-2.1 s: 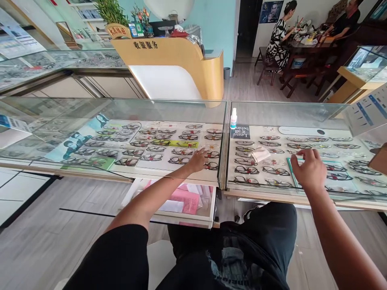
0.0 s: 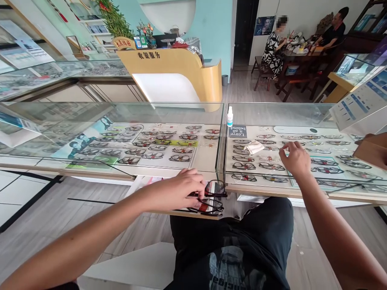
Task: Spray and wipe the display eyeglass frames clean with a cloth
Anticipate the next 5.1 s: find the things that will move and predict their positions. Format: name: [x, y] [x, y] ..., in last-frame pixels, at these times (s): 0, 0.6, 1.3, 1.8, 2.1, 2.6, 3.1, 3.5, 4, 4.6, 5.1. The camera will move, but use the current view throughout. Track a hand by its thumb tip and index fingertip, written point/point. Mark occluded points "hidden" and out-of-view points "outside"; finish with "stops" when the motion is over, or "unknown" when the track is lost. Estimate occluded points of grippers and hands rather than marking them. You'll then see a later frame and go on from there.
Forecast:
cream cleaning cloth: [255, 147] [283, 141] [285, 144] [284, 143] [282, 143] [283, 143] [284, 144] [286, 145] [282, 142] [288, 139] [299, 144]
two black eyeglass frames with red tags: [209, 199] [241, 147] [245, 152] [240, 151] stops
black and clear eyeglass frames, bunched: [212, 135] [212, 135] [212, 135] [212, 135] [212, 135] [212, 135] [212, 135] [211, 133] [209, 135] [196, 172] [200, 190]
left hand: [201, 202]/[198, 204] [236, 153]/[232, 153] [244, 157]/[238, 156] [232, 190]/[226, 189] [208, 187]/[205, 190] [206, 149]/[206, 146] [209, 143]/[210, 145] [211, 142]/[209, 144] [208, 145]/[209, 146] [194, 174]/[193, 178] [191, 195]/[189, 201]
right hand: [281, 149]/[281, 148] [279, 142]/[279, 142] [282, 142]/[282, 143] [282, 143]/[283, 144] [282, 144]/[283, 144] [283, 145]/[284, 145] [283, 145]/[285, 147] [284, 145]/[285, 147] [282, 144]/[283, 146] [288, 140]/[288, 141] [274, 135]/[276, 130]

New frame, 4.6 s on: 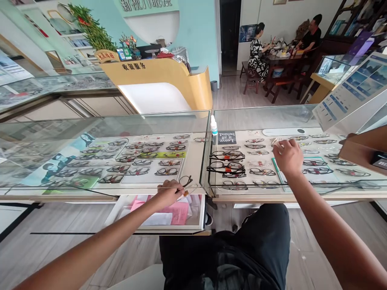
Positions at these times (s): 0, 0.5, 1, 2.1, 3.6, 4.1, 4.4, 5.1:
small white spray bottle: [213, 126] [213, 126] [214, 125] [268, 125] stops
cream cleaning cloth: [277, 144] [287, 150] [284, 148] stops
black and clear eyeglass frames, bunched: [184, 188] [184, 212] [174, 219] [227, 140] stops
left hand: [183, 189]/[182, 193] [176, 216]/[175, 224] [153, 237]/[167, 228] [231, 143]/[226, 146] [238, 130]/[231, 131] [218, 155]/[217, 140] [164, 180]/[163, 168] [158, 190]/[147, 180]
right hand: [277, 146]/[277, 146] [261, 142]/[263, 137] [209, 128]/[215, 126] [262, 127]/[269, 130] [262, 126]/[268, 130] [275, 118]/[280, 114] [301, 116]/[295, 108] [277, 164]/[277, 159]

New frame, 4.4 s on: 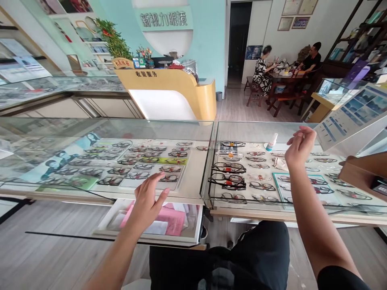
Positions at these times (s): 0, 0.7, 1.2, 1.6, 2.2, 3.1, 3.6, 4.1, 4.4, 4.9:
thin black eyeglass frame: [203, 148] [203, 148] [203, 148] [203, 148] [203, 148] [197, 168] [184, 207] [209, 167] [226, 139] [233, 136]
left hand: [166, 188]/[166, 175] [157, 197]/[148, 186] [170, 214]/[172, 215] [201, 183]/[204, 173] [204, 157]/[207, 151] [194, 178]/[197, 170] [176, 221]/[181, 213] unknown
right hand: [303, 136]/[297, 128] [278, 180]/[278, 175] [276, 180]/[278, 173] [277, 180]/[280, 175] [276, 182]/[281, 181] [277, 181]/[278, 175] [277, 180]/[276, 179] stops

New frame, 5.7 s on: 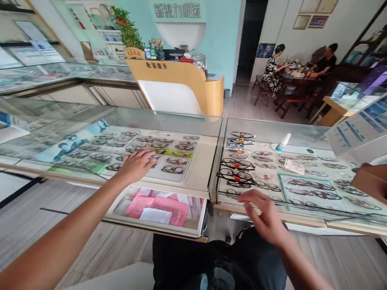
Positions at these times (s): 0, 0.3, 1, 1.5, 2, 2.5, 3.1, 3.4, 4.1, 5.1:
two dark round eyeglass frames with orange tags: [175, 165] [175, 165] [172, 168] [170, 169] [163, 193] [161, 210] [193, 166] [194, 167] stops
left hand: [155, 158]/[158, 152] [147, 161]/[145, 153] [150, 160]/[146, 154] [149, 160]/[145, 154] [149, 158]/[145, 153] [149, 155]/[143, 151] [149, 156]/[144, 151] [149, 156]/[144, 151] [149, 157]/[145, 152] [147, 160]/[145, 154]
right hand: [247, 201]/[240, 201] [180, 214]/[176, 209] [174, 172]/[176, 170] [174, 172]/[174, 172] [168, 196]/[171, 199] [173, 214]/[175, 218] [197, 169]/[199, 172] [197, 169]/[198, 172] [166, 223]/[164, 220] [173, 157]/[174, 158]

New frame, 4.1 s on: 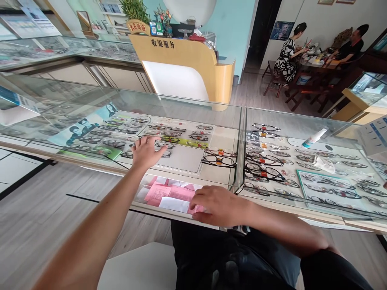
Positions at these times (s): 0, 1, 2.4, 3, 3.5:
black and transparent eyeglass frames, bunched: [197, 140] [194, 140] hidden [190, 202] [214, 138]
right hand: [194, 213]/[191, 211] [187, 146]/[187, 147] unknown

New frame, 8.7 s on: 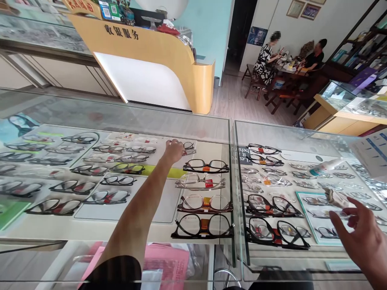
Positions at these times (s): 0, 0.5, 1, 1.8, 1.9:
dark eyeglass frames with red tags: [186, 148] hidden hidden outside [224, 261]
right hand: [328, 209]/[342, 196] [322, 205]/[332, 191] [319, 201]/[326, 187] stops

